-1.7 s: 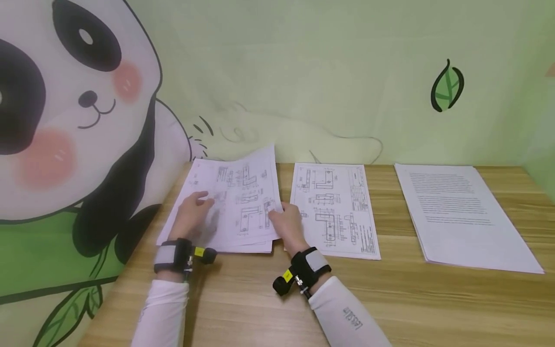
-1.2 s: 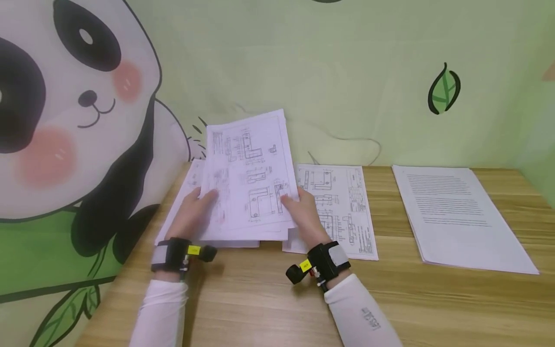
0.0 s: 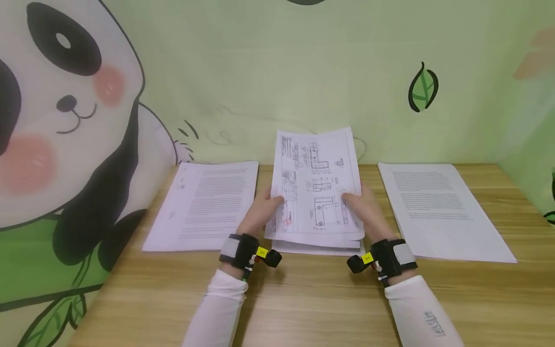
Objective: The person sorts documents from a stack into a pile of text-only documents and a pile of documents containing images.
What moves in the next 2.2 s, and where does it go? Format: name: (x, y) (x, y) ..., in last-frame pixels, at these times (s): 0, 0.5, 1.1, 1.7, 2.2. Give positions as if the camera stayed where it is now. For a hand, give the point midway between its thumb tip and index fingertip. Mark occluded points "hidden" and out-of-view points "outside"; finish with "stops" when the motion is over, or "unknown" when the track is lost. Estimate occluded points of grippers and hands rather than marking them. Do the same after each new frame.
technical drawing sheet with red stamp: (315, 185) (316, 196) (314, 205) stops
left hand: (277, 187) (279, 199) (277, 206) (276, 203) unknown
right hand: (336, 186) (338, 193) (335, 200) (340, 196) unknown

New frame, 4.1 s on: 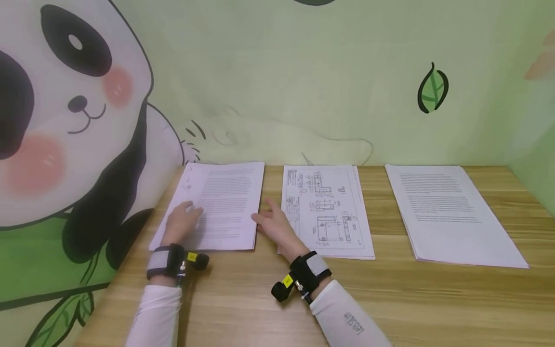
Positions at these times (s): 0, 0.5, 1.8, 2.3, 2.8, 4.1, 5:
text-only printed sheet: (215, 204) (220, 203) (233, 204) (236, 201) (239, 190) (294, 169) (341, 174)
left hand: (199, 203) (206, 206) (217, 201) (214, 198) (204, 194) (255, 182) (297, 185)
right hand: (258, 203) (257, 203) (257, 206) (265, 200) (272, 193) (320, 182) (366, 181)

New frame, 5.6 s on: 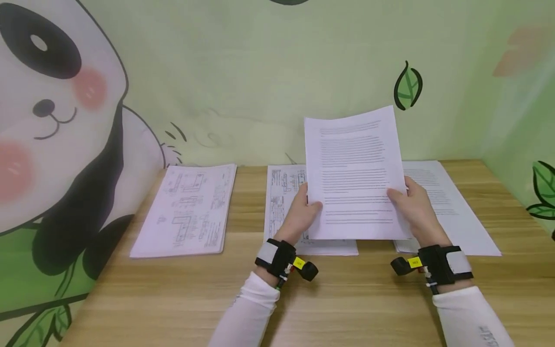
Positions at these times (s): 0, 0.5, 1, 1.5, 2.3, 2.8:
text-only printed sheet: (356, 175) (396, 182) (429, 193) (428, 204) stops
left hand: (311, 190) (346, 204) (374, 222) (384, 227) (351, 200) (319, 188)
right hand: (380, 180) (414, 184) unknown

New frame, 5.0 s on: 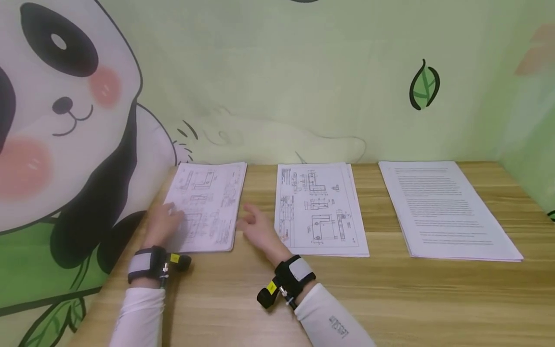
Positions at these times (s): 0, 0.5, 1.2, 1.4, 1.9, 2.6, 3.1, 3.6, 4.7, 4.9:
technical drawing sheet: (202, 205) (210, 205) (228, 206) (229, 206) (232, 184) (293, 185) (320, 194) (322, 206) (317, 207) (317, 207)
left hand: (182, 205) (186, 202) (198, 198) (202, 198) (204, 191) (255, 184) (280, 189) (280, 199) (263, 194) (252, 190)
right hand: (241, 209) (244, 208) (255, 208) (257, 210) (267, 196) (319, 190) (343, 196) (344, 206) (323, 185) (306, 187)

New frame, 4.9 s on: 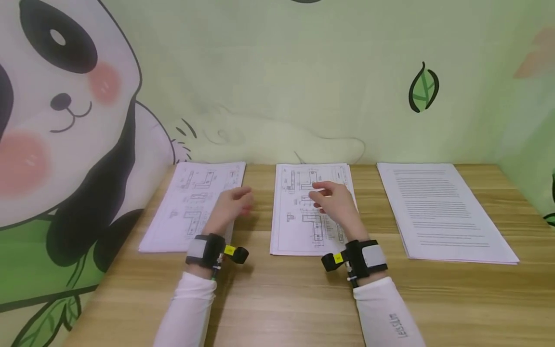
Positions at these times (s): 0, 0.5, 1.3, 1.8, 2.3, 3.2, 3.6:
technical drawing sheet with red stamp: (198, 205) (198, 205) (198, 205) (202, 205) (211, 205) (219, 179) (240, 176)
left hand: (251, 190) (206, 188) (180, 199) (179, 199) (183, 200) (190, 189) (209, 181)
right hand: (305, 188) (275, 195) (234, 212) (234, 210) (249, 209) (259, 198) (272, 190)

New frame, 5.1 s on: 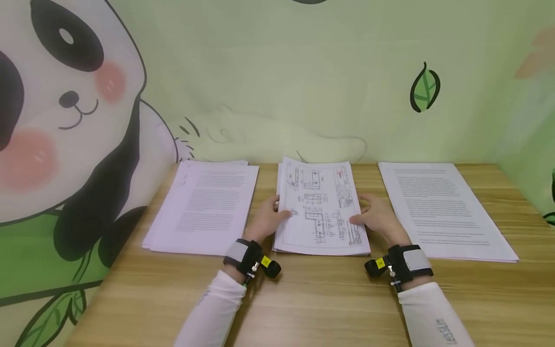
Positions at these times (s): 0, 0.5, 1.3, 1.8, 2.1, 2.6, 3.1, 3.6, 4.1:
text-only printed sheet: (210, 207) (210, 207) (210, 207) (210, 207) (210, 207) (212, 209) (222, 211) (225, 205) (233, 186)
left hand: (283, 201) (279, 199) (241, 180) (209, 184) (192, 189) (191, 197) (191, 196) (194, 194) (205, 183)
right hand: (346, 204) (347, 207) (309, 190) (274, 192) (256, 200) (246, 204) (253, 206) (249, 209) (259, 193)

